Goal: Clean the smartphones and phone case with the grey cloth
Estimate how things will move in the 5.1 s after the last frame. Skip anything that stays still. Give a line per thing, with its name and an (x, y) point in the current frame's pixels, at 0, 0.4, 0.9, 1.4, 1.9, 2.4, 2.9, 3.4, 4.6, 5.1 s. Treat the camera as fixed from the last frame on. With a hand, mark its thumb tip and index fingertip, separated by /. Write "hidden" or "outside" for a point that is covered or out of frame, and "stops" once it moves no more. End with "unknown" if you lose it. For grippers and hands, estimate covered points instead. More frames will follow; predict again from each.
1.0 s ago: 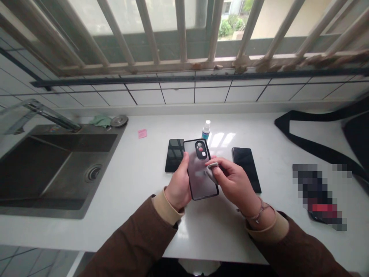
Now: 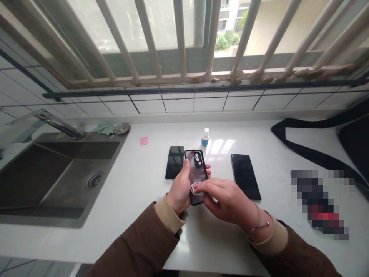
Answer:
translucent phone case with black rim: (197, 175) (200, 179) (194, 174) (191, 172) (198, 175) (207, 171) (208, 167) (206, 163) stops
grey cloth: (195, 189) (215, 173) (200, 175) (200, 195) (213, 179) (213, 180) (214, 177) (224, 168) (240, 160) (241, 159)
left hand: (187, 158)/(208, 166) (191, 160)/(207, 163) (183, 157)/(200, 158) (178, 158)/(191, 154) (187, 157)/(203, 159) (211, 177)/(212, 163) (216, 192)/(215, 172) (211, 183)/(209, 169) (247, 201)/(238, 181) (245, 193)/(236, 176)
right hand: (206, 195)/(195, 193) (220, 174)/(212, 170) (208, 180)/(199, 177) (203, 195)/(195, 197) (216, 172)/(211, 176) (212, 174)/(209, 179) (217, 171)/(213, 173) (226, 167)/(225, 173) (243, 156)/(242, 160) (245, 152)/(238, 155)

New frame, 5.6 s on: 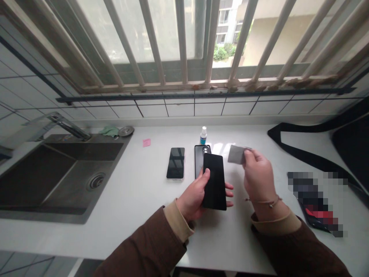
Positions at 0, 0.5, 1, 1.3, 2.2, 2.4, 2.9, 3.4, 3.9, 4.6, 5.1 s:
black smartphone with grey back: (214, 182) (205, 178) (202, 173) (213, 186) (206, 175) (208, 178) (187, 164) (210, 179) (207, 179) (184, 162) (183, 171)
grey cloth: (237, 155) (200, 169) (219, 172) (215, 158) (227, 156) (210, 163) (205, 185) (227, 160) (231, 156) (202, 181) (205, 177)
left hand: (208, 170)/(223, 175) (196, 163)/(212, 164) (191, 161)/(209, 162) (206, 170)/(220, 173) (200, 165)/(214, 166) (201, 166)/(211, 163) (176, 158)/(191, 154) (203, 166)/(215, 167) (203, 166)/(214, 165) (173, 155)/(184, 151) (180, 163)/(182, 154)
right hand: (247, 150)/(237, 150) (209, 178)/(196, 171) (227, 165)/(216, 162) (221, 164)/(212, 155) (232, 157)/(225, 151) (217, 167)/(207, 163) (212, 185)/(202, 187) (230, 157)/(223, 149) (236, 156)/(230, 148) (206, 177)/(198, 169) (207, 168)/(199, 166)

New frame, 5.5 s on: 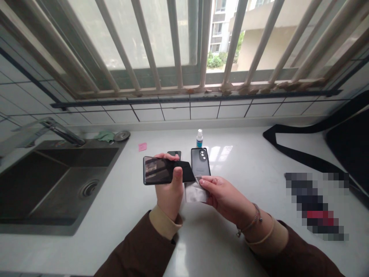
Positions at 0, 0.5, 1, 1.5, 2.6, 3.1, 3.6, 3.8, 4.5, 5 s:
black smartphone with grey back: (169, 171) (191, 176) (192, 169) (213, 191) (217, 188) (209, 179) (203, 181) (199, 184) (199, 180) (195, 183)
grey cloth: (196, 192) (212, 174) (203, 170) (219, 160) (220, 156) (215, 160) (210, 165) (205, 153) (209, 168) (202, 172)
left hand: (178, 168)/(169, 158) (174, 157)/(191, 157) (198, 168)/(191, 161) (219, 195)/(218, 171) (222, 189)/(216, 166) (212, 179)/(209, 163) (201, 171)/(203, 161) (198, 168)/(211, 174) (190, 163)/(207, 166) (181, 164)/(198, 163)
right hand: (198, 181)/(193, 187) (215, 164)/(207, 163) (206, 176)/(199, 167) (222, 161)/(215, 159) (229, 156)/(223, 153) (219, 160)/(210, 162) (215, 168)/(208, 156) (209, 175)/(207, 156) (209, 167)/(201, 164) (201, 174)/(194, 169)

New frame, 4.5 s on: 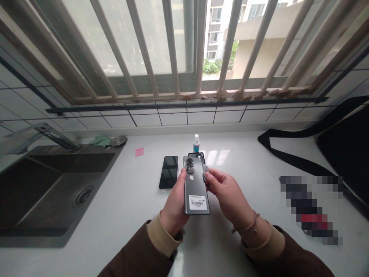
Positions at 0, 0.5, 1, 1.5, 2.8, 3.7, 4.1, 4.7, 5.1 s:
black smartphone with grey back: (196, 185) (192, 189) (175, 180) (191, 192) (221, 173) stops
grey cloth: (205, 173) (198, 177) (204, 181) (188, 191) (225, 167) (221, 169) (222, 168) (222, 168) (224, 164)
left hand: (187, 169)/(204, 171) (178, 169)/(195, 168) (159, 165)/(181, 163) (181, 168)/(201, 171) (206, 185)/(207, 181) (213, 198)/(222, 193) (215, 198)/(223, 192) (216, 199)/(224, 192) (219, 198)/(223, 187)
right hand: (205, 172)/(198, 169) (198, 180)/(191, 174) (208, 171)/(200, 177) (197, 202)/(182, 196) (225, 161)/(222, 170) (222, 165)/(220, 167) (224, 165)/(222, 168) (224, 165)/(222, 166) (225, 161)/(222, 162)

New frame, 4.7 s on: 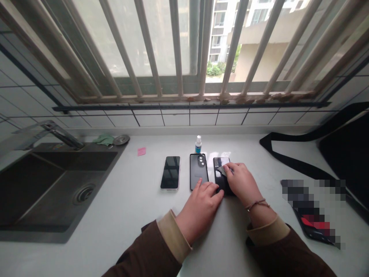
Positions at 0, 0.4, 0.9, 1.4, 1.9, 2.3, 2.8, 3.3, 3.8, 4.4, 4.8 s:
translucent phone case with black rim: (199, 170) (199, 170) (199, 170) (199, 170) (201, 168) (210, 169) (201, 196) (205, 194) (196, 186) (196, 184) (195, 183)
grey cloth: (223, 169) (226, 165) (207, 179) (207, 172) (220, 163) (224, 161) (211, 175) (211, 164) (192, 178) (215, 172) (214, 173)
left hand: (217, 200)/(225, 193) (220, 199)/(225, 189) (205, 176)/(203, 186) (203, 177)/(201, 183) (206, 185)/(208, 187) (195, 172)/(198, 171) (188, 169)/(215, 176) (199, 174)/(210, 170) (189, 169)/(205, 169) (187, 168)/(198, 164) (185, 167)/(197, 163)
right hand: (225, 166)/(223, 168) (227, 162)/(224, 164) (209, 171)/(204, 179) (213, 168)/(206, 171) (221, 161)/(218, 165) (228, 158)/(225, 159) (214, 170)/(209, 176) (216, 173)/(208, 171) (205, 189)/(190, 183) (214, 168)/(209, 170) (212, 171)/(210, 175)

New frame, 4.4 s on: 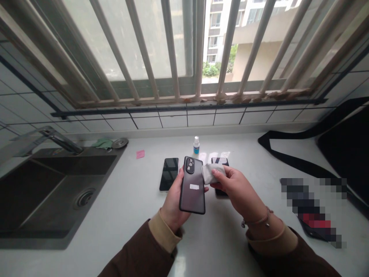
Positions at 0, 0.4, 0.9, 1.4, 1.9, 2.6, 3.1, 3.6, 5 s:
translucent phone case with black rim: (193, 185) (191, 185) (187, 183) (191, 185) (190, 185) (189, 184) (191, 186) hidden (177, 179)
grey cloth: (213, 173) (212, 174) (216, 171) (212, 176) (213, 174) (215, 170) (190, 182) (208, 175) (203, 215)
left hand: (185, 169)/(196, 165) (183, 169)/(195, 164) (177, 168)/(194, 165) (184, 169)/(201, 168) stops
right hand: (212, 169)/(207, 171) (210, 172)/(208, 175) (215, 168)/(210, 168) (209, 172)/(205, 173) (213, 168)/(207, 171) (217, 164)/(213, 166) (202, 191)/(190, 189) (212, 175)/(207, 176) (215, 177)/(225, 163)

